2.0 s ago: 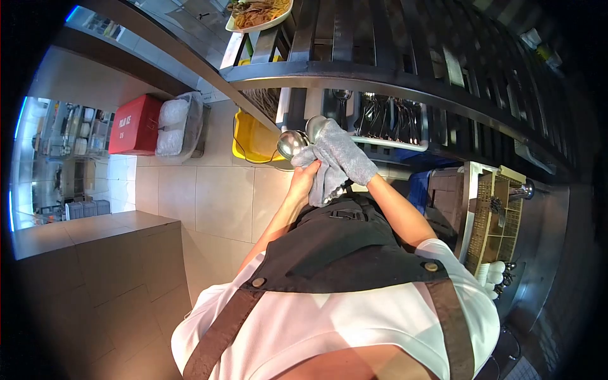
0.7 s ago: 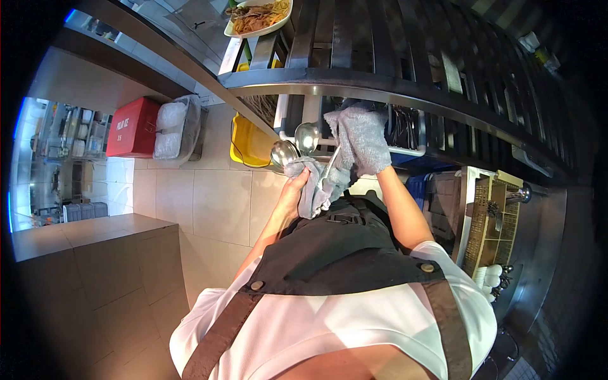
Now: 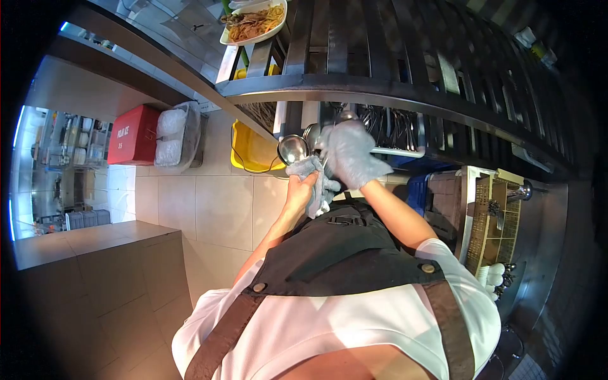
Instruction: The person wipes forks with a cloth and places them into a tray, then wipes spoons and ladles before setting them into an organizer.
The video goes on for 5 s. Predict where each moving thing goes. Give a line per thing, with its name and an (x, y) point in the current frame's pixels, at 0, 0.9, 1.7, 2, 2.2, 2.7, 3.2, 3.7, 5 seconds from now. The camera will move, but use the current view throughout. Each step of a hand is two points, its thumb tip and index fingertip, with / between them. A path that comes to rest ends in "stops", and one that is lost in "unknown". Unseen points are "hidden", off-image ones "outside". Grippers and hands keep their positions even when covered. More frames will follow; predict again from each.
grey cloth: (342, 160) (326, 168) (334, 158) (338, 158) (336, 160) (341, 153) (334, 164) stops
bunch of steel ladles: (295, 149) (290, 150) (286, 146) (287, 164) (292, 163) (299, 159) (296, 155) (293, 153) (287, 152)
left hand: (316, 170)/(319, 166) (309, 170)/(313, 166) (311, 169)/(312, 161) (312, 182)/(313, 174) (317, 186)/(318, 178) (318, 179)/(322, 174) (318, 173)/(321, 170) (317, 171)/(321, 169) (310, 170)/(308, 162)
right hand: (331, 139)/(329, 139) (317, 157)/(316, 155) (325, 155)/(328, 148) (326, 150)/(329, 141) (326, 149)/(328, 142) (335, 139)/(335, 131) (328, 143)/(322, 142) (325, 143)/(326, 143) (325, 151)/(327, 145)

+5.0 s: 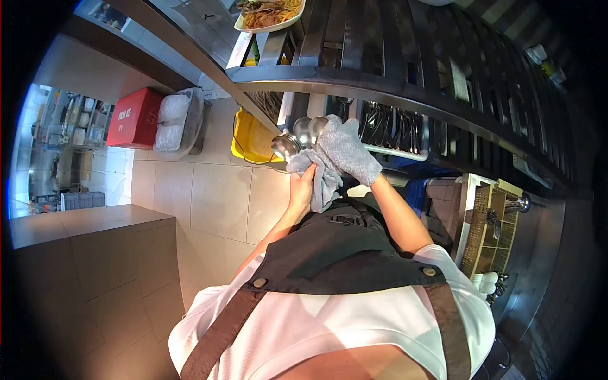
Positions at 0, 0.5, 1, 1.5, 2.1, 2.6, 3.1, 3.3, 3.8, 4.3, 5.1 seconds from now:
grey cloth: (337, 159) (339, 147) (349, 147) (344, 155) (335, 172) (332, 169) (341, 156) (336, 168) (333, 170) (335, 168) (338, 164)
bunch of steel ladles: (293, 143) (293, 154) (297, 149) (297, 149) (296, 145) (295, 146) (298, 152) (299, 149) (299, 154) (307, 144) (304, 143)
left hand: (314, 164)/(313, 156) (319, 177)/(320, 170) (318, 174)/(318, 167) (317, 173)/(317, 167) (314, 170)/(315, 166) (315, 166)/(319, 164) (316, 174)/(317, 167) (317, 171)/(318, 166) (312, 172)/(318, 175) (316, 163)/(323, 170) (315, 169)/(314, 165)
right hand: (330, 146)/(334, 140) (340, 144)/(340, 132) (348, 137)/(349, 127) (339, 142)/(338, 131) (318, 164)/(324, 161) (326, 156)/(331, 151) (339, 127)/(342, 125) (326, 141)/(331, 144) (325, 153)/(330, 151) (321, 159)/(323, 151) (333, 163)/(334, 158)

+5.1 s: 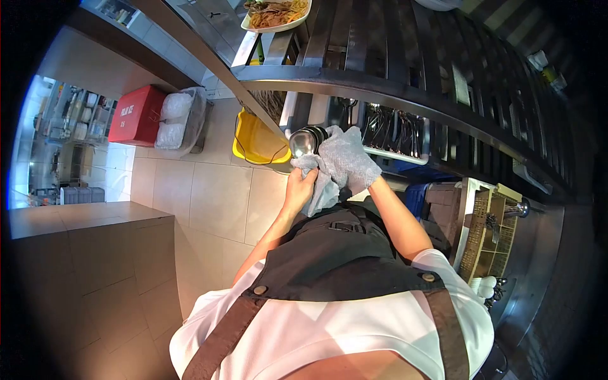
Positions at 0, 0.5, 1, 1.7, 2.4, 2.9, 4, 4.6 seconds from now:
bunch of steel ladles: (306, 143) (293, 145) (307, 154) (301, 142) (305, 140) (313, 138) (303, 140) (319, 138)
right hand: (334, 164)/(335, 159) (333, 159)/(339, 156) (338, 136)/(341, 126) (315, 152)/(323, 152) (323, 154)/(325, 147) (325, 156)/(326, 147) (325, 155)/(331, 155) (322, 161)/(330, 156)

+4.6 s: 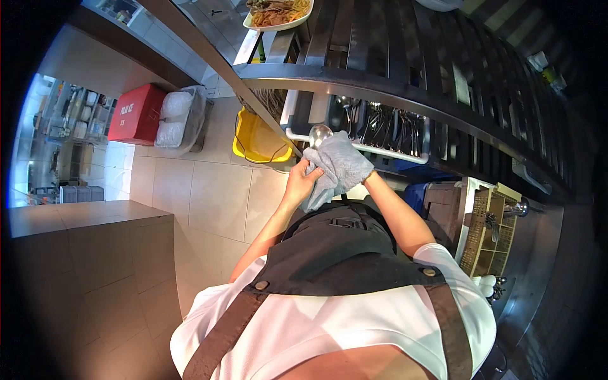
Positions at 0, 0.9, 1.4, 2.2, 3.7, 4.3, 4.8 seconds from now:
grey cloth: (335, 167) (337, 162) (345, 156) (340, 160) (333, 172) (334, 162) (340, 156)
bunch of steel ladles: (320, 137) (306, 134) (308, 142) (312, 138) (308, 138) (323, 132) (313, 127)
left hand: (323, 170)/(319, 164) (322, 166)/(319, 152) (320, 176)/(314, 157) (316, 167)/(317, 163) (316, 167)/(315, 155) (316, 162)/(317, 157) (319, 161)/(317, 148)
right hand: (323, 159)/(331, 155) (328, 147)/(331, 144) (340, 132)/(348, 129) (335, 146)/(341, 143) (320, 166)/(327, 162) (315, 156)/(329, 149) (325, 140)/(327, 135)

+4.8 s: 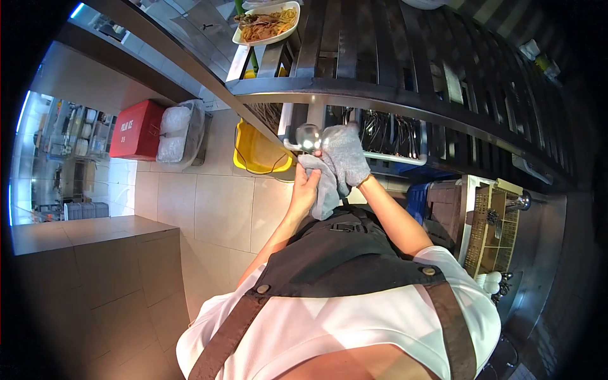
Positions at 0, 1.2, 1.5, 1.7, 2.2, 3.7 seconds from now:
bunch of steel ladles: (309, 138) (308, 145) (330, 144) (332, 140) hidden hidden
left hand: (316, 170)/(314, 158) (311, 170)/(315, 165) (320, 173)/(327, 175) (324, 176)/(330, 180) (320, 186)/(322, 185) (323, 206)/(330, 179)
right hand: (321, 149)/(323, 145) (326, 147)/(330, 146) (324, 151)/(315, 152) (335, 137)/(321, 136) (337, 139)/(324, 142) (328, 137)/(308, 139)

